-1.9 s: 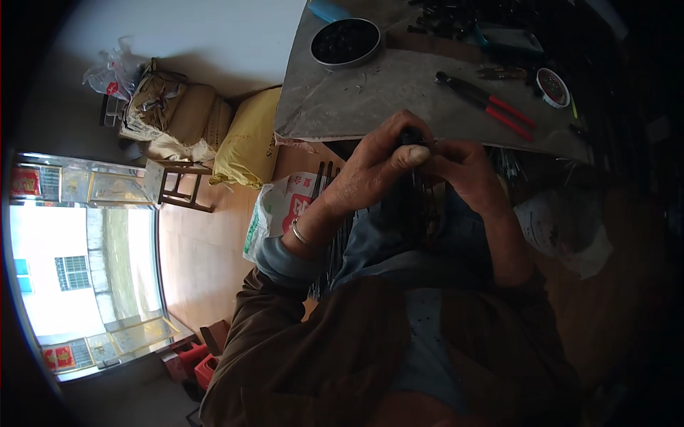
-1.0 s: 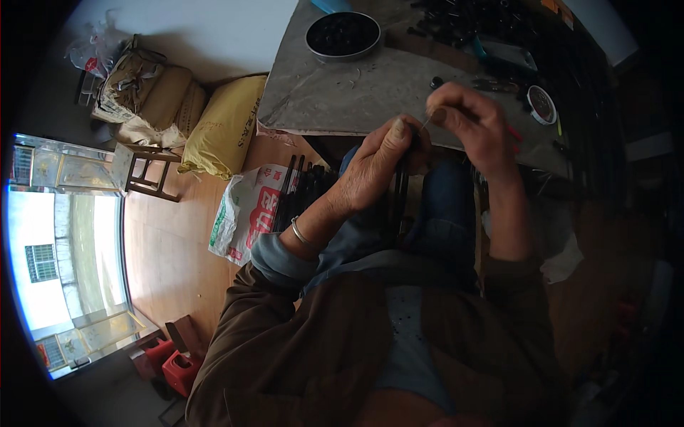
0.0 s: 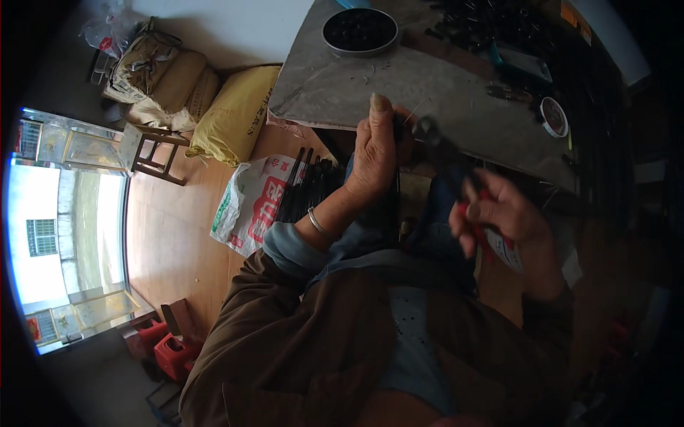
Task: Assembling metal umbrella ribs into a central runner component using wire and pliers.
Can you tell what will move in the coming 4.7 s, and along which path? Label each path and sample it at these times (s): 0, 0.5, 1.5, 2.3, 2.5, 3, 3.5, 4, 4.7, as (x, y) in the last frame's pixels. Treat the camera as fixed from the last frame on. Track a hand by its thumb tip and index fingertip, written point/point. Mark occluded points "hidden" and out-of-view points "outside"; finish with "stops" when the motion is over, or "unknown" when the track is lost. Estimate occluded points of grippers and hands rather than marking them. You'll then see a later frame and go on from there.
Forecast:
black umbrella rib bundle with runner: (400, 132) (413, 141) (426, 130) (419, 125) (423, 125) (424, 124) (424, 145) (417, 144) (417, 152)
red-handled pliers: (467, 187) (474, 207) (476, 120) (476, 139) (483, 136) (480, 140) (462, 192) (465, 183) (458, 215)
thin metal wire: (411, 113) (433, 127) hidden hidden hidden hidden hidden hidden hidden
left hand: (372, 93)/(417, 137) (395, 106)/(428, 150) (407, 86)/(425, 134) (402, 79)/(431, 119) (406, 78)/(435, 119) (408, 82)/(436, 121) (414, 100)/(435, 138) (397, 101)/(431, 143) (402, 109)/(436, 152)
right hand: (472, 204)/(471, 201) (487, 217)/(483, 215) (434, 157)/(466, 131) (491, 153)/(499, 138) (501, 152)/(503, 137) (497, 158)/(499, 143) (460, 227)/(453, 206) (474, 212)/(466, 190) (479, 227)/(465, 246)

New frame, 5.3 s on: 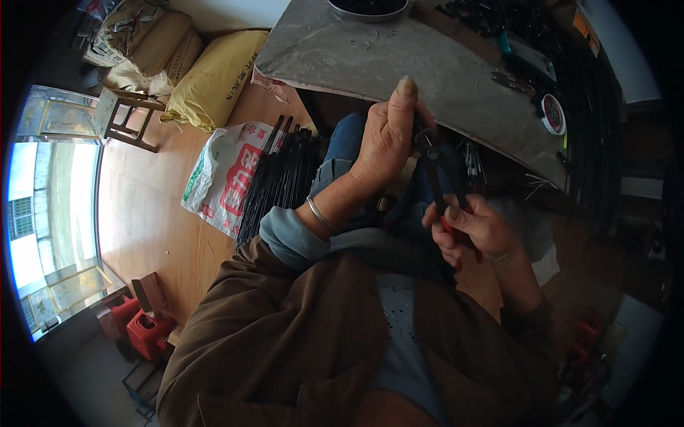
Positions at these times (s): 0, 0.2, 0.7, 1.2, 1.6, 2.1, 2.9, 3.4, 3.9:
black umbrella rib bundle with runner: (418, 125) (417, 124) (416, 126) (393, 117) (393, 118) (392, 120) (385, 108) (370, 110) (353, 111)
red-handled pliers: (449, 197) (452, 196) (444, 193) (550, 111) (540, 92) (560, 86) (453, 87) (404, 82) (392, 84)
left hand: (403, 78)/(431, 133) (405, 76)/(430, 135) (409, 78)/(426, 136) (380, 74)/(416, 125) unknown
right hand: (450, 205)/(428, 223) (456, 195)/(425, 202) (445, 200)/(437, 234) (552, 121)/(558, 114) (545, 104)/(548, 102) (555, 101)/(554, 99) (418, 82)/(408, 94) (378, 77)/(379, 83) (366, 92)/(360, 110)

